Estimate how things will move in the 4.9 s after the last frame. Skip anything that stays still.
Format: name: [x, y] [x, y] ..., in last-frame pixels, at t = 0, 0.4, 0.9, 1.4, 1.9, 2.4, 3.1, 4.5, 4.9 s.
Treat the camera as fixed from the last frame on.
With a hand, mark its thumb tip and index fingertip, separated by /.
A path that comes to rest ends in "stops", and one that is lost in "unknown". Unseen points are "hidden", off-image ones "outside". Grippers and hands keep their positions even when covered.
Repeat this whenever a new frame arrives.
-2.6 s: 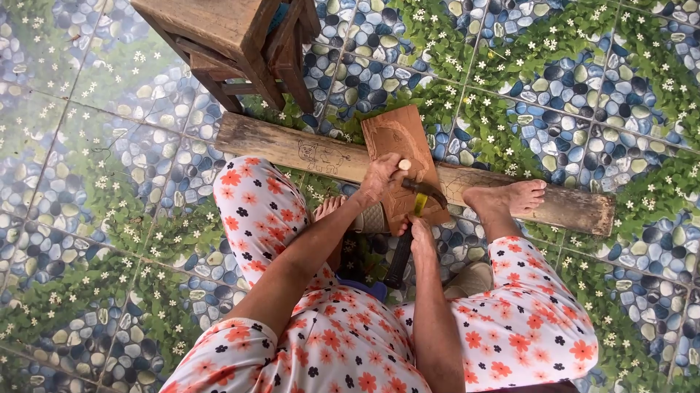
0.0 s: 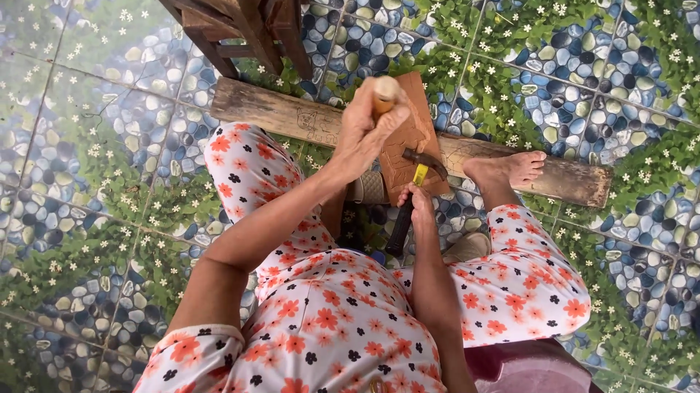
wooden-handled chisel: [383, 106] [392, 119] [386, 127] [389, 130] stops
claw hammer with yellow and black handle: [413, 191] [412, 192] [413, 195] [413, 196] [413, 197] [413, 197] [435, 184] [440, 174] [429, 173]
left hand: [403, 109]/[397, 100] [409, 130]/[398, 118] [397, 137]/[391, 122] [401, 141]/[395, 128] [399, 141]/[393, 129] [398, 146]/[396, 132] [395, 145]/[391, 134] stops
right hand: [408, 183]/[406, 189] [408, 182]/[404, 189] [409, 187]/[404, 193] [407, 188]/[404, 192] [407, 189]/[405, 192] [406, 190]/[404, 194] [431, 175]/[438, 169] [424, 175]/[445, 163] [419, 173]/[438, 163]

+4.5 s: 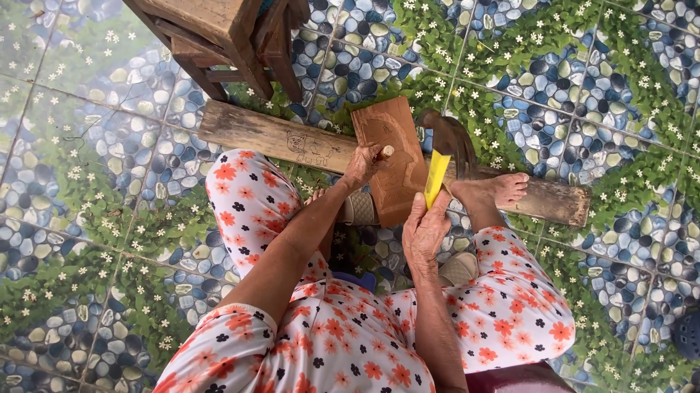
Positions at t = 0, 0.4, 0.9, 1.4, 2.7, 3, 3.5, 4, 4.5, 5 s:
wooden-handled chisel: [384, 155] [380, 151] [381, 154] [377, 151] [350, 189] [340, 193] [324, 173] [327, 173] [326, 166] [386, 152]
claw hammer with yellow and black handle: [431, 196] [419, 194] [432, 201] [423, 192] [370, 224] [356, 224] [333, 205] [337, 201] [337, 202] [349, 201]
reddish wooden board with fish carving: [394, 162] [394, 162] [394, 162] [394, 162] [394, 162] [394, 162] [388, 163] [399, 157] [483, 92] [530, 102]
left hand: [388, 164]/[385, 156] [386, 163]/[379, 156] [389, 164]/[380, 157] [387, 162]/[378, 156] [373, 191]/[360, 194] [359, 197]/[344, 196] [336, 177]/[324, 178] [337, 180]/[325, 179] [333, 175]/[326, 172] [415, 158]/[420, 142]
right hand: [416, 197]/[436, 185] [410, 194]/[428, 184] [415, 199]/[436, 189] [416, 189]/[420, 194] [359, 215]/[361, 220] [397, 205]/[398, 208] [416, 200]/[416, 207] [427, 192]/[428, 189] [480, 200]/[477, 183] [507, 228]/[506, 204]

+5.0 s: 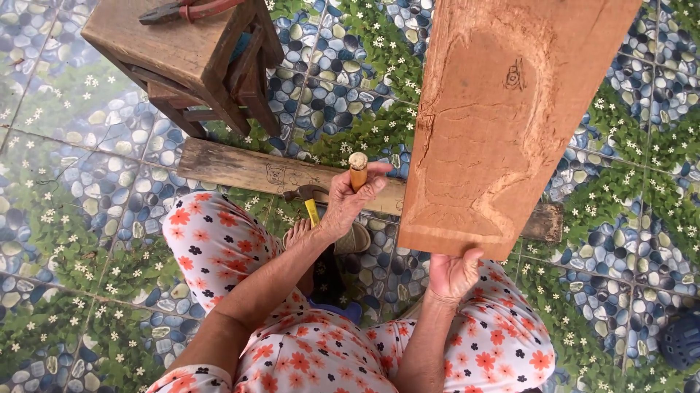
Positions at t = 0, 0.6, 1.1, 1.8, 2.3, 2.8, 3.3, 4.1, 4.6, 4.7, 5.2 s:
wooden-handled chisel: [359, 181] [381, 194] [380, 195] [382, 203] [383, 219] [377, 221] [371, 168] [366, 161] [366, 160] [362, 159] [362, 155]
reddish wooden board with fish carving: [490, 129] [511, 133] [510, 138] [512, 159] [518, 192] [506, 187] [479, 179] [462, 173] [461, 170] [456, 169] [446, 164]
left hand: [386, 186]/[391, 170] [421, 205]/[418, 175] [416, 200]/[419, 179] [419, 208]/[417, 193] [413, 219]/[410, 202] [402, 220]/[398, 203] [413, 166]/[413, 149] [401, 155]/[403, 150] [405, 164]/[403, 150] [397, 156]/[400, 147] [396, 154]/[397, 140]
right hand: [483, 248]/[480, 224] [487, 266]/[490, 236] [474, 277]/[486, 243] [462, 296]/[477, 249] [433, 267]/[446, 243] [425, 268]/[437, 245] stops

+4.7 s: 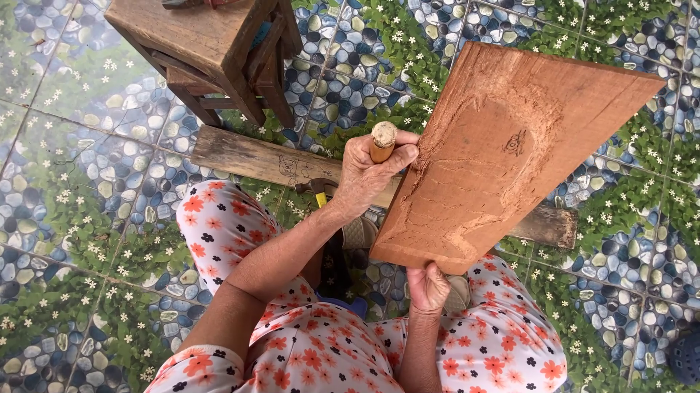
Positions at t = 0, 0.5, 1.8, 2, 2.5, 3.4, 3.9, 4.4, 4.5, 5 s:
wooden-handled chisel: [381, 152] [380, 148] [337, 151] [326, 155] [325, 164] [309, 158] [299, 155] [294, 151] [306, 152] [347, 163]
claw hammer with yellow and black handle: [326, 216] [326, 216] [326, 216] [326, 216] [326, 216] [326, 226] [323, 224] [365, 214] [378, 222] [405, 260]
reddish wooden board with fish carving: [482, 166] [472, 160] [447, 168] [427, 180] [403, 197] [397, 199] stops
left hand: [417, 150]/[420, 141] [416, 148]/[416, 134] [364, 144]/[365, 140] [353, 149]/[353, 146] [351, 163]/[350, 160] [325, 154]/[324, 152] [309, 151]/[311, 149] [295, 144]/[295, 137] [309, 146]/[307, 138] [351, 158]/[346, 149]
right hand: [433, 264]/[447, 243] [431, 264]/[445, 245] [428, 251]/[438, 239] [418, 241]/[427, 232] [400, 236]/[405, 232] [348, 248]/[348, 260] [327, 248]/[349, 245] [370, 241]/[380, 236] [379, 238]/[389, 233] [398, 255]/[395, 266]

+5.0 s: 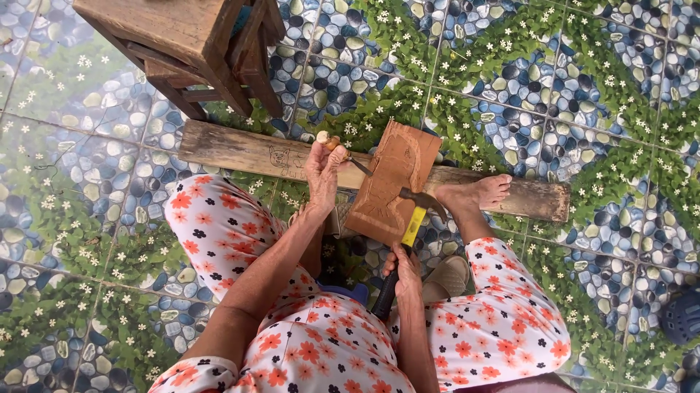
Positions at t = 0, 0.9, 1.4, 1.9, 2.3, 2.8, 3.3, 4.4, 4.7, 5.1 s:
wooden-handled chisel: [339, 151] [366, 158] [367, 157] [352, 154] [354, 154] [355, 159] [353, 158] [358, 164] [361, 166] [364, 166]
left hand: [343, 146]/[337, 137] [375, 159]/[372, 150] [375, 157]/[369, 149] [359, 148]/[351, 146] [360, 153]/[354, 148] [363, 157]/[357, 152] [362, 157]/[356, 152] [367, 162]/[364, 154] [371, 166]/[369, 156] [372, 169]/[370, 160]
right hand: [395, 241]/[393, 251] [386, 242]/[386, 248] stops

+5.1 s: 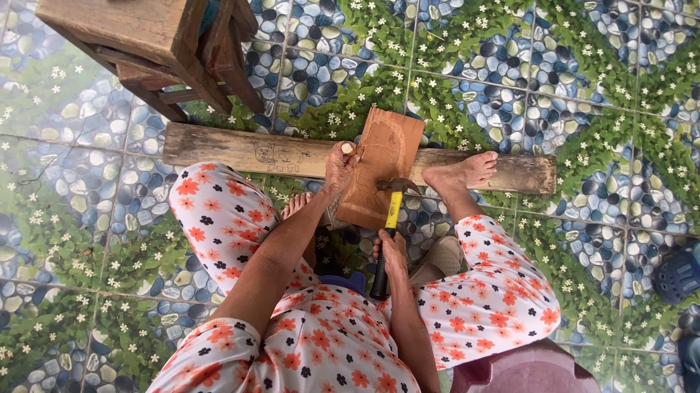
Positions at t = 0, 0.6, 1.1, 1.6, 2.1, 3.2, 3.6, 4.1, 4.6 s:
wooden-handled chisel: [350, 154] [349, 147] [349, 150] [349, 152] [339, 147] [339, 139] [321, 145] [338, 139] [344, 139]
left hand: [359, 157]/[355, 147] [358, 149]/[355, 141] [358, 153]/[354, 143] [357, 155]/[353, 146] [344, 148]/[338, 139] [348, 136]/[337, 132] [322, 127]/[322, 136] [347, 137]/[342, 136] [353, 138]/[350, 138]

